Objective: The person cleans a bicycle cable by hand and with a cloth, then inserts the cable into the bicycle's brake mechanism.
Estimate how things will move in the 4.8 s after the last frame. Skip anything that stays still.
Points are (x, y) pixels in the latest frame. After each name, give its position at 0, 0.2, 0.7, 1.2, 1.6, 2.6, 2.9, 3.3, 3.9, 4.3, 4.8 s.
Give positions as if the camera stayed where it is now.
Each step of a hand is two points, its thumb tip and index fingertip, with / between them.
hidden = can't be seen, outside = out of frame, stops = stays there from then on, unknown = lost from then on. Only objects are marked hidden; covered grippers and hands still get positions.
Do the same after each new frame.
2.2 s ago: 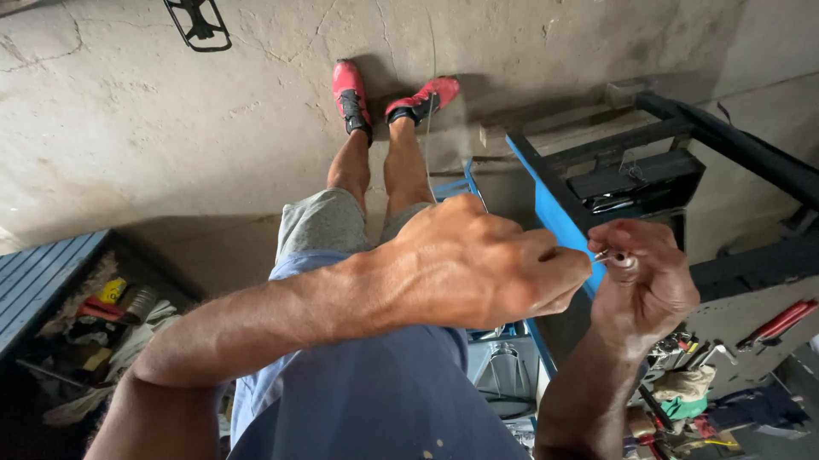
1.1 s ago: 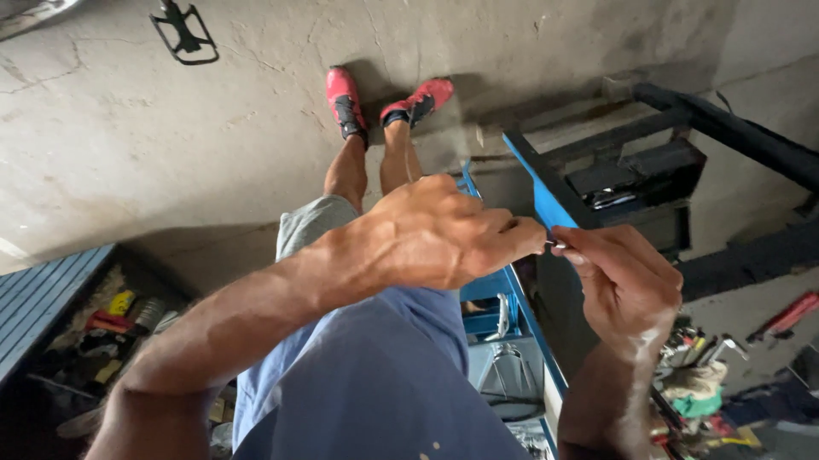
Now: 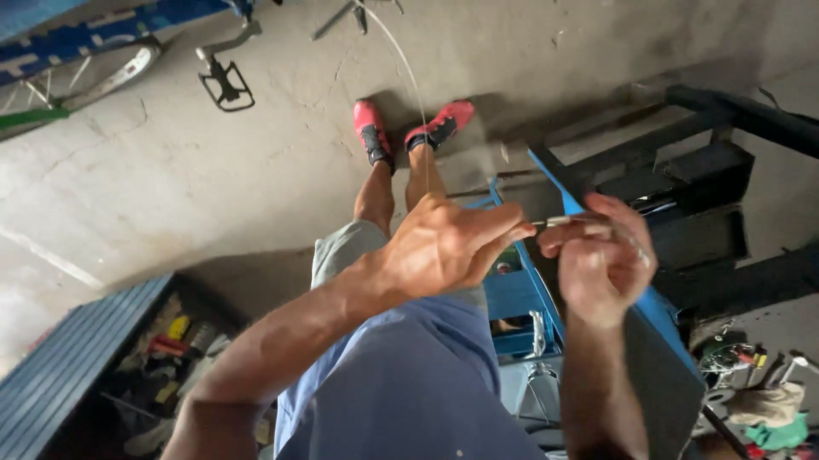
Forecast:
thin steel brake cable: (422, 121) (429, 90) (463, 97) (482, 95) (462, 96) (453, 119) (456, 111) (449, 104) (405, 107) (395, 130) (405, 139)
curved metal cable guide tube: (582, 222) (587, 232) (583, 210) (582, 204) (596, 207) (595, 238) (602, 252) (613, 267) (591, 287) (563, 265) (558, 313)
left hand: (516, 239)/(493, 242) (522, 232)/(507, 239) (527, 228)/(520, 239) (535, 220)/(529, 230) (528, 225)/(521, 227) (553, 226)/(583, 208) (560, 233)/(567, 224) (565, 236)/(562, 245) (524, 275)/(515, 270) (488, 261)/(485, 278) (495, 312)/(492, 303)
right hand: (592, 256)/(596, 201) (581, 237)/(569, 216) (577, 212)/(544, 209) (567, 202)/(531, 202) (588, 207)/(550, 203) (588, 225)/(567, 217) (600, 244)/(584, 227) (602, 253)/(602, 248) (599, 292)/(567, 284) (580, 265)/(551, 287) (572, 316)/(542, 330)

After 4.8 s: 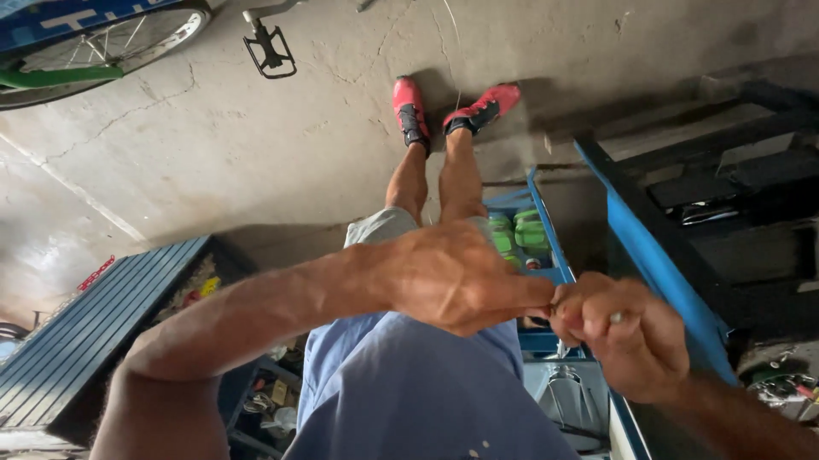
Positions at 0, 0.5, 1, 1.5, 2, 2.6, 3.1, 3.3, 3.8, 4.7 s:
thin steel brake cable: (457, 109) (462, 116) (453, 120) (452, 148) (442, 147) (465, 131) (476, 134) (478, 165) (481, 195) (488, 168)
curved metal cable guide tube: (608, 316) (607, 341) (622, 317) (559, 320) (619, 307) (666, 236) (640, 231) (644, 232) (688, 219) (684, 185)
left hand: (537, 306)/(534, 297) (536, 317)/(531, 308) (517, 299)/(542, 294) (533, 319)/(519, 309) (523, 285)/(521, 276) (543, 258)/(556, 262) (553, 258)/(552, 265) (558, 263)/(553, 273) (555, 264)/(541, 274) (552, 261)/(523, 277)
right hand: (626, 321)/(586, 332) (616, 347)/(587, 354) (601, 322)/(618, 364) (623, 381)/(586, 377) (728, 335)/(661, 357) (660, 241)/(625, 241) (644, 236)/(594, 236) (647, 237)/(598, 238) (684, 227)/(630, 223) (672, 197)/(631, 204)

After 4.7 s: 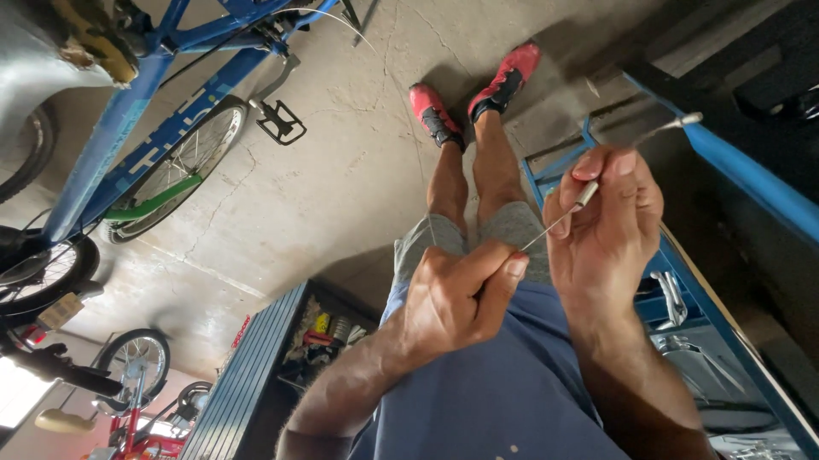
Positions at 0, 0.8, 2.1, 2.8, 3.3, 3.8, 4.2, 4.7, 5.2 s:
thin steel brake cable: (425, 192) (416, 167) (411, 60) (485, 75) (474, 66) (461, 57) (451, 49) (385, 70) (304, 113)
curved metal cable guide tube: (633, 141) (585, 172) (498, 172) (372, 157) (427, 174) (475, 189) (509, 200) (492, 217) (384, 176)
dirty white cloth: outside outside outside outside outside hidden hidden hidden (445, 118)
left hand: (514, 263)/(498, 284) (500, 248)/(498, 261) (471, 207)/(490, 210) (397, 162)/(448, 152) unknown
right hand: (625, 158)/(584, 179) (579, 183)/(548, 203) (562, 174)/(506, 126) (454, 214)/(456, 213) (518, 184)/(540, 124) outside outside (642, 125)/(677, 111) (445, 162)/(441, 152)

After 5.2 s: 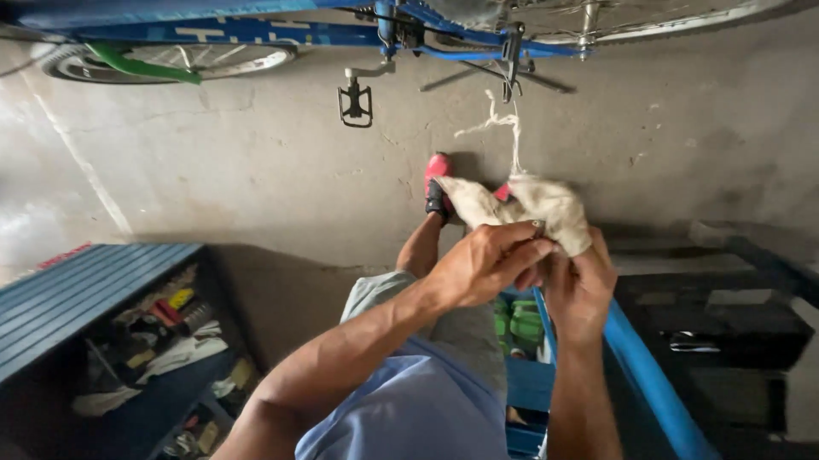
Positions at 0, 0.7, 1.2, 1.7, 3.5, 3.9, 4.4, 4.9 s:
thin steel brake cable: (517, 141) (450, 166) stops
curved metal cable guide tube: (535, 227) (344, 228) (339, 222) (357, 216) (397, 135) hidden hidden hidden
dirty white cloth: (531, 207) (490, 79) (488, 42) (508, 112) hidden outside outside outside
left hand: (546, 245)/(528, 269) (367, 236)/(390, 216) (360, 230)/(380, 207) (381, 227)/(399, 204) (425, 136)/(420, 181) (414, 165)/(415, 186) (409, 171)/(392, 179) (457, 144)/(476, 170)
right hand: (556, 244)/(549, 234) (530, 67)/(509, 55) (533, 52)/(524, 48) (546, 148)/(545, 144) unknown

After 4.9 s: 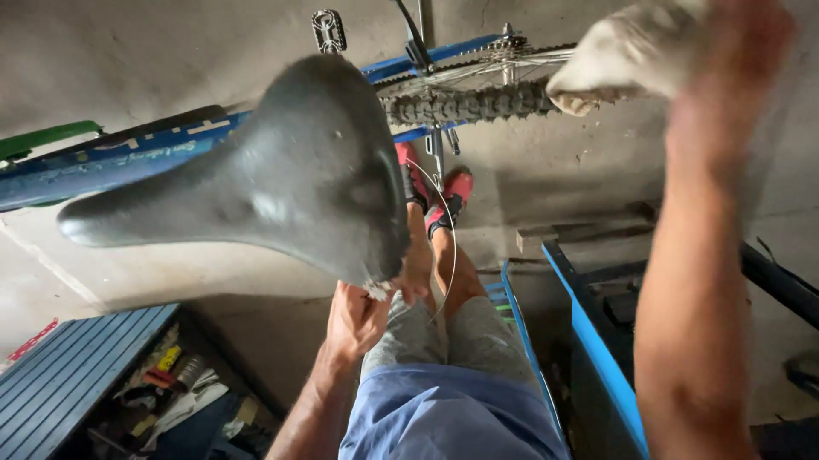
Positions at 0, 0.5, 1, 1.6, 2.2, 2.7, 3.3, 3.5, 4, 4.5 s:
thin steel brake cable: (453, 236) (453, 236) (453, 236) (418, 215) (414, 176) (409, 197) (382, 248) (384, 245) (391, 237) (399, 228)
curved metal cable guide tube: hidden (388, 315) (296, 372) (305, 261) (328, 211) (349, 224) (362, 249) (357, 251) (350, 260) (348, 260)
dirty white cloth: (627, 57) (638, 248) (531, 304) (407, 253) (395, 207) (391, 226) (401, 230) (391, 235) (389, 240) (381, 244)
left hand: (392, 279)/(416, 296) (419, 321)/(433, 338) (327, 371)/(348, 349) (325, 270)/(343, 277) (340, 224)/(364, 210) (341, 239)/(354, 234) (350, 253)/(357, 248) (353, 252)/(356, 250) (341, 261)/(347, 261) (343, 263)/(338, 265)
right hand: (720, 12)/(707, 13) (681, 252)/(700, 221) (556, 331)/(557, 299) (389, 268)/(394, 261) (359, 230)/(372, 227) (367, 238)/(375, 242) (370, 247)/(379, 246) (354, 254)/(365, 249) (355, 259)/(364, 253) (349, 264)/(359, 256)

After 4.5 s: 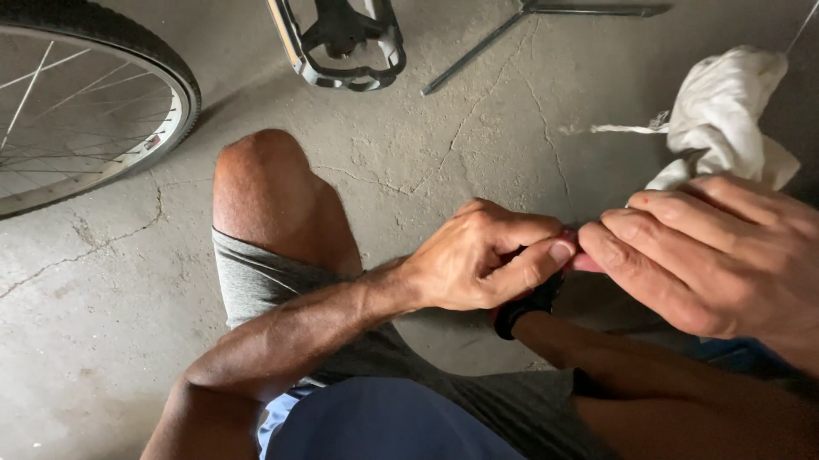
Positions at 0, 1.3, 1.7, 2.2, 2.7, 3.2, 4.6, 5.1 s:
thin steel brake cable: (793, 38) outside (770, 15) (802, 61) outside (792, 43) (714, 195) (693, 179)
curved metal cable guide tube: (572, 235) (571, 235) (566, 233) (560, 267) (562, 241) (554, 264) (530, 245) (523, 217)
dirty white cloth: (727, 121) (725, 115) (689, 129) (693, 161) (752, 125) (680, 155) hidden hidden
left hand: (563, 245)/(529, 272) (560, 232)/(516, 271) (553, 241)/(510, 278) (556, 272)/(497, 281) (549, 234)/(498, 265) (549, 270)/(484, 280) (511, 241)/(466, 271) (504, 214)/(461, 252)
right hand: (564, 258)/(593, 228) (587, 231)/(590, 216) (568, 252)/(581, 225) (570, 287)/(587, 272) (581, 248)/(590, 226) (562, 285)/(580, 277) unknown

